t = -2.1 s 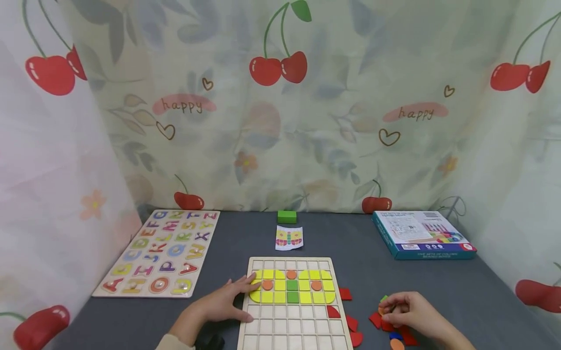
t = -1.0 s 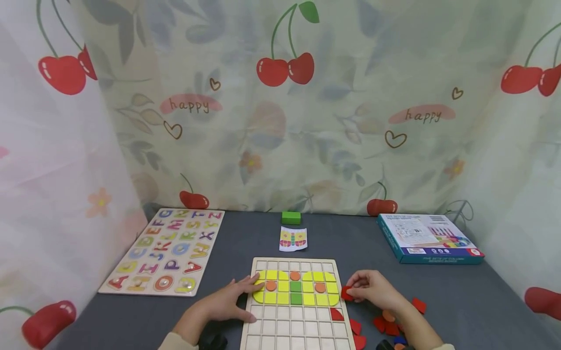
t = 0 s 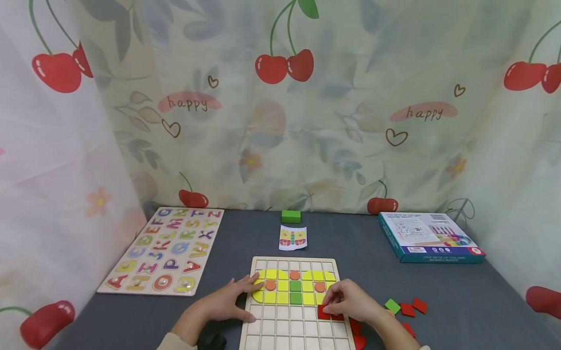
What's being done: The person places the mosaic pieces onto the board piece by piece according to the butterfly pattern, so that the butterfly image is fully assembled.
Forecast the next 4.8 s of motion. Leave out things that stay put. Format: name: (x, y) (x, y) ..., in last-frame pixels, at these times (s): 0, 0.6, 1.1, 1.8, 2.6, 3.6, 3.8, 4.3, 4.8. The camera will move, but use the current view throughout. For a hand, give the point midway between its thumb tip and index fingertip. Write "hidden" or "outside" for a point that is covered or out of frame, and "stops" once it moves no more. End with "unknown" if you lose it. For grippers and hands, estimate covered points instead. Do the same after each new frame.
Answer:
red square tile: (392, 330) (392, 330) (392, 330) (392, 328) (362, 310) (310, 311) stops
right hand: (321, 302) (338, 301) (377, 309) (386, 323) (356, 298) (308, 301) (307, 303) (318, 302) (356, 296)

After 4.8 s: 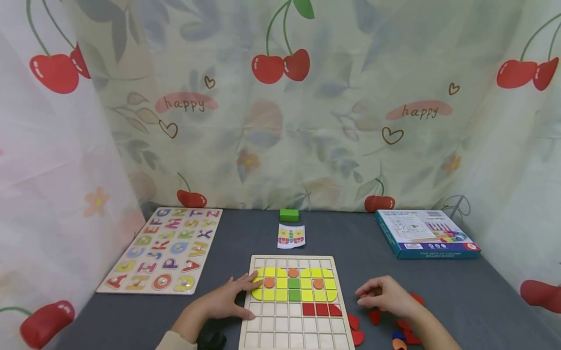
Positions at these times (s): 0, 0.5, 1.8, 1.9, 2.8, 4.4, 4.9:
green square tile: (388, 299) (387, 298) (373, 290) (367, 285) (317, 289) (295, 309) (295, 309)
right hand: (353, 293) (382, 291) (370, 287) (364, 284) (314, 279) (308, 305) (353, 295)

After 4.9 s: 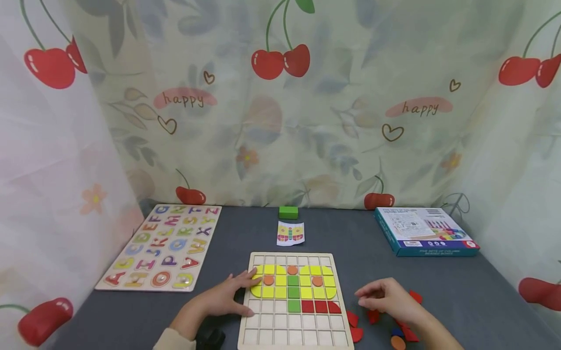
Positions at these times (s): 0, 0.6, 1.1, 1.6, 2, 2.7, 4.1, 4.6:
red square tile: (394, 303) (394, 303) (394, 300) (371, 289) (342, 285) (289, 294) (281, 307) (281, 307)
right hand: (352, 292) (389, 291) (391, 296) (366, 280) (338, 277) (288, 285) (325, 288) (370, 283)

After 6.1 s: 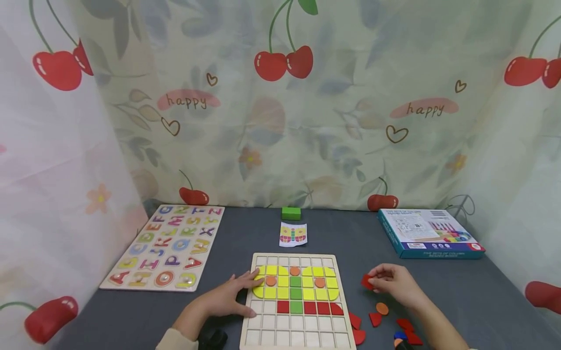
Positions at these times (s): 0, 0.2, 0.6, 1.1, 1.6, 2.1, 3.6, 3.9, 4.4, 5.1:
red square tile: (368, 282) (350, 282) (313, 287) (277, 299) (269, 306) stops
red quarter-circle tile: (359, 336) (359, 336) (359, 336) (359, 336) (359, 336) (359, 336) (359, 336) (359, 336) (352, 323) (286, 298)
right hand: (364, 274) (346, 272) (311, 278) (278, 290) (269, 296) (276, 298) (352, 331) (353, 330) (344, 319) (283, 294)

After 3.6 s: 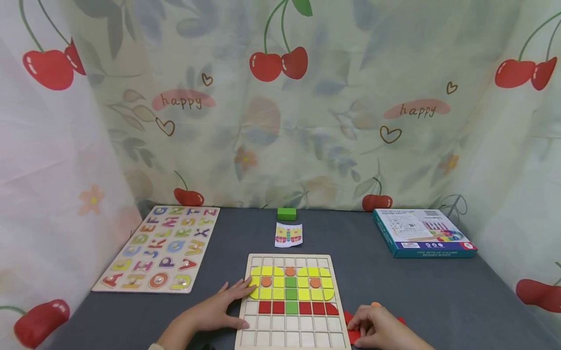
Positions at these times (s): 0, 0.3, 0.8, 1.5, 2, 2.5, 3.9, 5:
red quarter-circle tile: (353, 336) (354, 336) (347, 323) (282, 299) (254, 305) stops
right hand: (347, 330) (348, 329) (339, 318) (278, 294) (254, 294) (250, 298) (330, 295) (345, 316)

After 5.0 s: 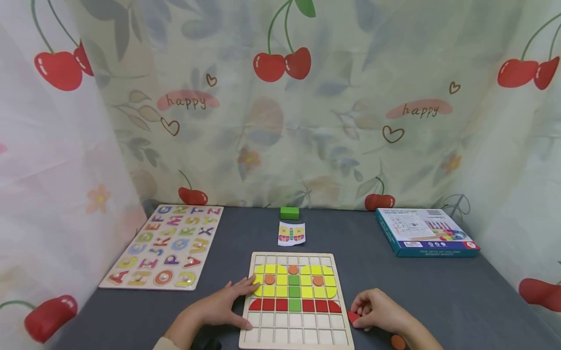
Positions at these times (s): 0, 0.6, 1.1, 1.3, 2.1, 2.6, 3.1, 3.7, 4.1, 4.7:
red quarter-circle tile: (353, 317) (339, 305) (287, 303) (264, 306) (254, 318) stops
right hand: (348, 314) (335, 297) (282, 297) (265, 297) (256, 309) (257, 309) (303, 285) (357, 293) (386, 319) (399, 334)

